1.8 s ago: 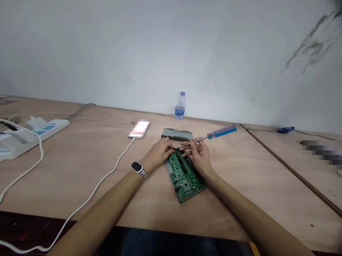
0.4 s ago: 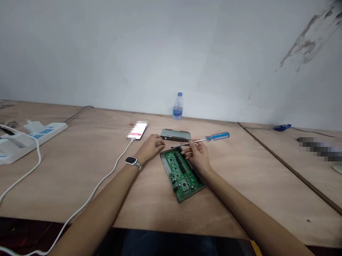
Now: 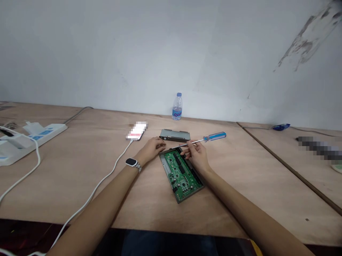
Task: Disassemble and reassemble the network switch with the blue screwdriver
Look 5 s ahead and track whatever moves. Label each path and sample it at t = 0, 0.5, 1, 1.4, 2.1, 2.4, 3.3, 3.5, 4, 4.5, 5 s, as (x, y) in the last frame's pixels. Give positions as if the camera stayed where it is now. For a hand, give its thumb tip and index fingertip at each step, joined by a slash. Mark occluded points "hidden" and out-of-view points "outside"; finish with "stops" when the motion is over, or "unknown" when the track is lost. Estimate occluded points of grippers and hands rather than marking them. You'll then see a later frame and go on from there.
blue-handled screwdriver: (203, 139) (203, 140) (200, 134) (185, 140) stops
green circuit board with ports: (181, 174) (181, 174) (181, 173) (179, 173) (181, 173) (181, 173) (178, 168) (178, 166) (176, 166) (174, 165) (172, 161)
gray metal switch base tray: (182, 176) (182, 176) (182, 175) (181, 175) (182, 175) (182, 175) (180, 170) (179, 168) (178, 167) (176, 182) (177, 178)
left hand: (165, 147)/(168, 147) (166, 144)/(167, 143) (169, 149)/(173, 151) (171, 149)/(174, 151) (173, 149)/(176, 150) (173, 149)/(176, 150) (172, 145)/(175, 147) (172, 145)/(176, 145) (169, 143)/(171, 145) (173, 143)/(171, 147) (168, 137)/(168, 132)
right hand: (187, 140)/(189, 143) (187, 141)/(188, 143) (189, 140)/(189, 145) (188, 149)/(188, 154) (187, 144)/(187, 149) (189, 145)/(189, 149) (187, 145)/(189, 149) (186, 145)/(188, 149) (178, 154)/(184, 158) (174, 157)/(176, 159) (173, 152)/(176, 157)

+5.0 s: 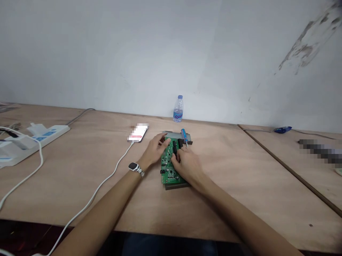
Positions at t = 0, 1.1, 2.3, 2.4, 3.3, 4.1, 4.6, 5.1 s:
green circuit board with ports: (173, 163) (177, 154) (170, 155) (172, 154) (175, 150) (176, 152) (179, 155) (185, 160)
left hand: (169, 139)/(169, 134) (176, 157)/(173, 130) (180, 155)/(174, 132) (179, 154)/(171, 130) (167, 149)/(165, 123) (168, 146)/(164, 121) (177, 148)/(170, 128) (179, 147)/(175, 135)
right hand: (174, 154)/(177, 160) (179, 158)/(175, 148) (178, 156)/(172, 146) (180, 153)/(174, 146) (187, 145)/(185, 151) (189, 155)/(181, 146) (179, 157)/(181, 151) (180, 158)/(178, 149)

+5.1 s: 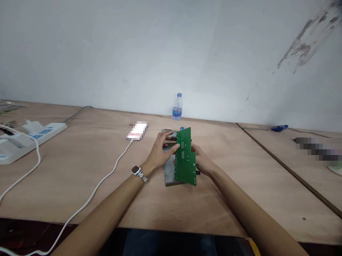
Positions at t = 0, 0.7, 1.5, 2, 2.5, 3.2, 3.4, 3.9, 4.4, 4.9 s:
green circuit board with ports: (185, 157) (183, 150) (173, 152) (169, 147) (181, 147) (171, 155) (168, 153) (170, 151) (177, 141) (181, 153)
left hand: (178, 145)/(174, 133) (175, 139)/(178, 147) (170, 139)/(180, 141) (161, 131)/(178, 138) (171, 139)/(171, 137) (168, 134)/(176, 146) (163, 130)/(176, 142) (166, 132)/(176, 138) (169, 142)/(177, 143) (177, 160)/(176, 133)
right hand: (180, 156)/(178, 146) (187, 144)/(191, 141) (178, 154)/(179, 150) (182, 147)/(182, 150) (189, 143)/(191, 145) (182, 150)/(179, 147) (180, 148)/(180, 150) (178, 151)/(180, 150) (183, 146)/(186, 145) (183, 151)/(182, 140)

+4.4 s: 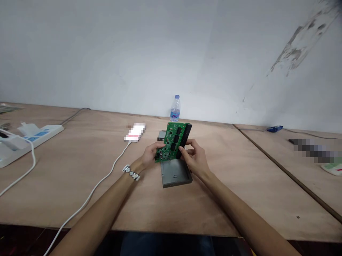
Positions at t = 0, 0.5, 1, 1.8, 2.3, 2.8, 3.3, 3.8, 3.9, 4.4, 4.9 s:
green circuit board with ports: (174, 142) (178, 154) (168, 155) (173, 150) (171, 149) (173, 151) (173, 155) (179, 158) (179, 157) (176, 153) (175, 152)
left hand: (166, 143)/(174, 144) (174, 161)/(173, 135) (176, 154)/(171, 131) (165, 151)/(165, 125) (165, 150)/(161, 121) (164, 148)/(161, 122) (171, 146)/(165, 125) (176, 149)/(171, 131) (176, 148)/(172, 132) (167, 136)/(171, 142) (167, 136)/(176, 141)
right hand: (180, 147)/(183, 146) (180, 152)/(179, 141) (175, 158)/(171, 139) (181, 147)/(180, 140) (182, 147)/(180, 144) (186, 145)/(182, 146) (174, 158)/(180, 153) (174, 162)/(176, 150) (174, 161)/(177, 150) (182, 147)/(191, 145) (177, 154)/(180, 146)

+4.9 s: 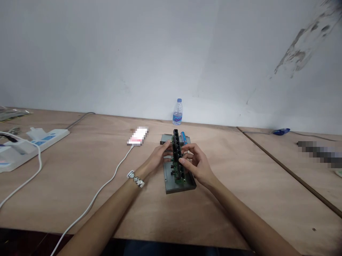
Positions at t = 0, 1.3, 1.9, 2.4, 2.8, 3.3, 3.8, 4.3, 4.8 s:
green circuit board with ports: (178, 157) (175, 157) (169, 160) (170, 160) (176, 148) (180, 157) (174, 159) (171, 162) (175, 158)
left hand: (170, 140)/(179, 145) (165, 139)/(172, 142) (166, 137)/(179, 148) (164, 137)/(178, 145) (173, 152)/(180, 151) (176, 165)/(180, 145) (178, 162)/(171, 133) (178, 157)/(168, 132) (173, 155)/(168, 130)
right hand: (181, 159)/(184, 151) (183, 151)/(183, 156) (181, 155)/(178, 153) (177, 157)/(179, 158) (184, 152)/(184, 149) (187, 154)/(185, 146) (179, 160)/(174, 143) (178, 162)/(170, 148) (183, 157)/(176, 149)

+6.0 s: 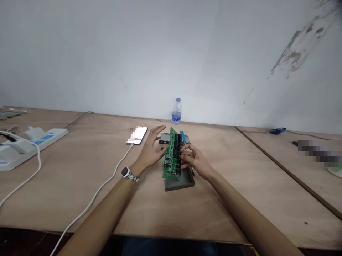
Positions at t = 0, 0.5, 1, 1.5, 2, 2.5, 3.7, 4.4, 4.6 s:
green circuit board with ports: (173, 154) (184, 161) (176, 157) (177, 156) (168, 158) (173, 156) (174, 154) (181, 159) (172, 155)
left hand: (171, 146)/(167, 127) (178, 148)/(172, 135) (165, 136)/(169, 140) (169, 138)/(178, 144) (165, 137)/(178, 145) (162, 137)/(171, 141) (173, 144)/(179, 142) (180, 167)/(177, 139) (179, 160)/(172, 134)
right hand: (180, 155)/(184, 152) (179, 160)/(179, 150) (182, 154)/(187, 149) (183, 152)/(182, 147) (179, 154)/(179, 154) (181, 150)/(180, 155) (179, 153)/(182, 154) (183, 154)/(183, 147) (180, 155)/(174, 146)

